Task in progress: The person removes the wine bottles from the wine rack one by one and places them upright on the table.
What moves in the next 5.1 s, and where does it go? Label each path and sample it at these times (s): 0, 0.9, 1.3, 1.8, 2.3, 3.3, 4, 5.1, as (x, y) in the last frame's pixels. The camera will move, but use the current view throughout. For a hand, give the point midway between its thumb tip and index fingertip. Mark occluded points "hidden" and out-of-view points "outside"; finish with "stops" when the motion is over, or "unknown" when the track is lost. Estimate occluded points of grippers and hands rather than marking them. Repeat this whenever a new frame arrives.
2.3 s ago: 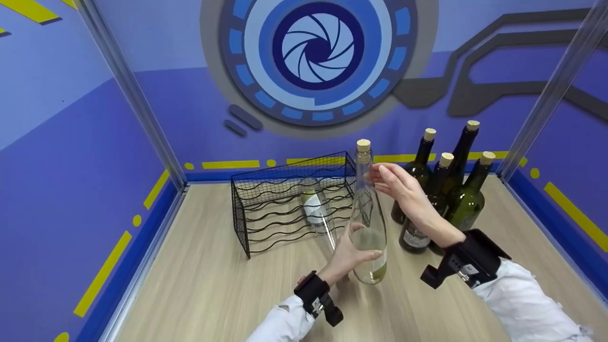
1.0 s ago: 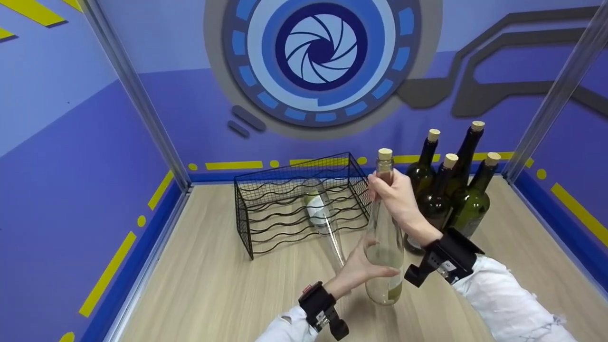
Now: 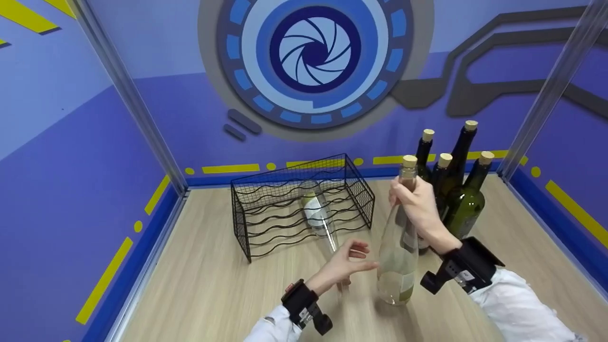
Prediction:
clear corked wine bottle: (400, 245) (451, 240) (464, 240) (473, 241) (473, 239) stops
left hand: (375, 257) (357, 263) (356, 264) (355, 265) (353, 266) (355, 265) (351, 262) (288, 221)
right hand: (395, 190) (460, 190) (477, 192) (485, 193) (486, 194) (484, 192) (514, 170) (373, 217)

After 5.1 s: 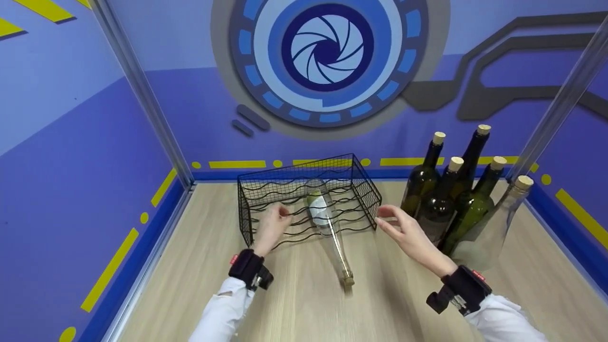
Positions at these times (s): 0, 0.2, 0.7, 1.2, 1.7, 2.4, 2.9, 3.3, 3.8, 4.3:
clear corked wine bottle with white and gold label: (326, 223) (326, 223) (326, 223) (326, 223) (324, 224) (325, 223) (331, 228) (339, 234) (349, 242) (359, 246)
left hand: (294, 218) (271, 209) (246, 217) stops
right hand: (380, 218) (375, 222) (363, 237) (353, 247) (337, 257) (337, 255) (346, 261) (356, 264) (373, 275) (394, 274)

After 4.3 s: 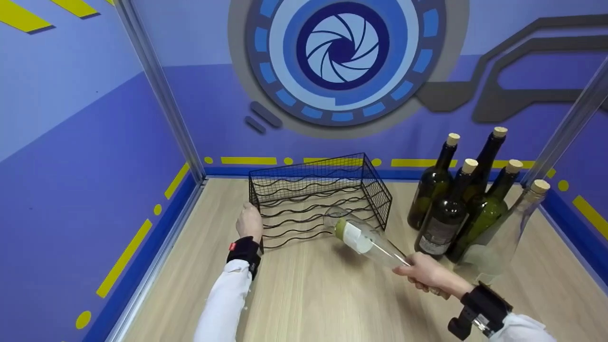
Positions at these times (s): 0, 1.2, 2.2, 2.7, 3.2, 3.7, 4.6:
left hand: (255, 213) (255, 212) (270, 200) (357, 242) (373, 252) (369, 258) (362, 255)
right hand: (402, 275) (424, 257) (427, 257) (429, 256) (425, 259) (421, 261) (405, 209)

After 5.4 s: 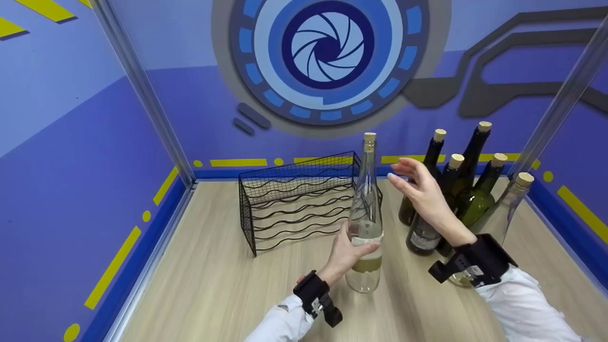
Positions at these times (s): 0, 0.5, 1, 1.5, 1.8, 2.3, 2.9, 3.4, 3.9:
clear corked wine bottle with white and gold label: (366, 226) (373, 234) (378, 239) (380, 239) (383, 239) (409, 237) (437, 237) (444, 238) (443, 238)
left hand: (371, 237) (379, 245) (384, 249) (384, 250) (385, 250) (379, 252) (374, 254) stops
right hand: (399, 171) (383, 169) (374, 170) (379, 177) (384, 177) (413, 181) (445, 190) (453, 193) (455, 195)

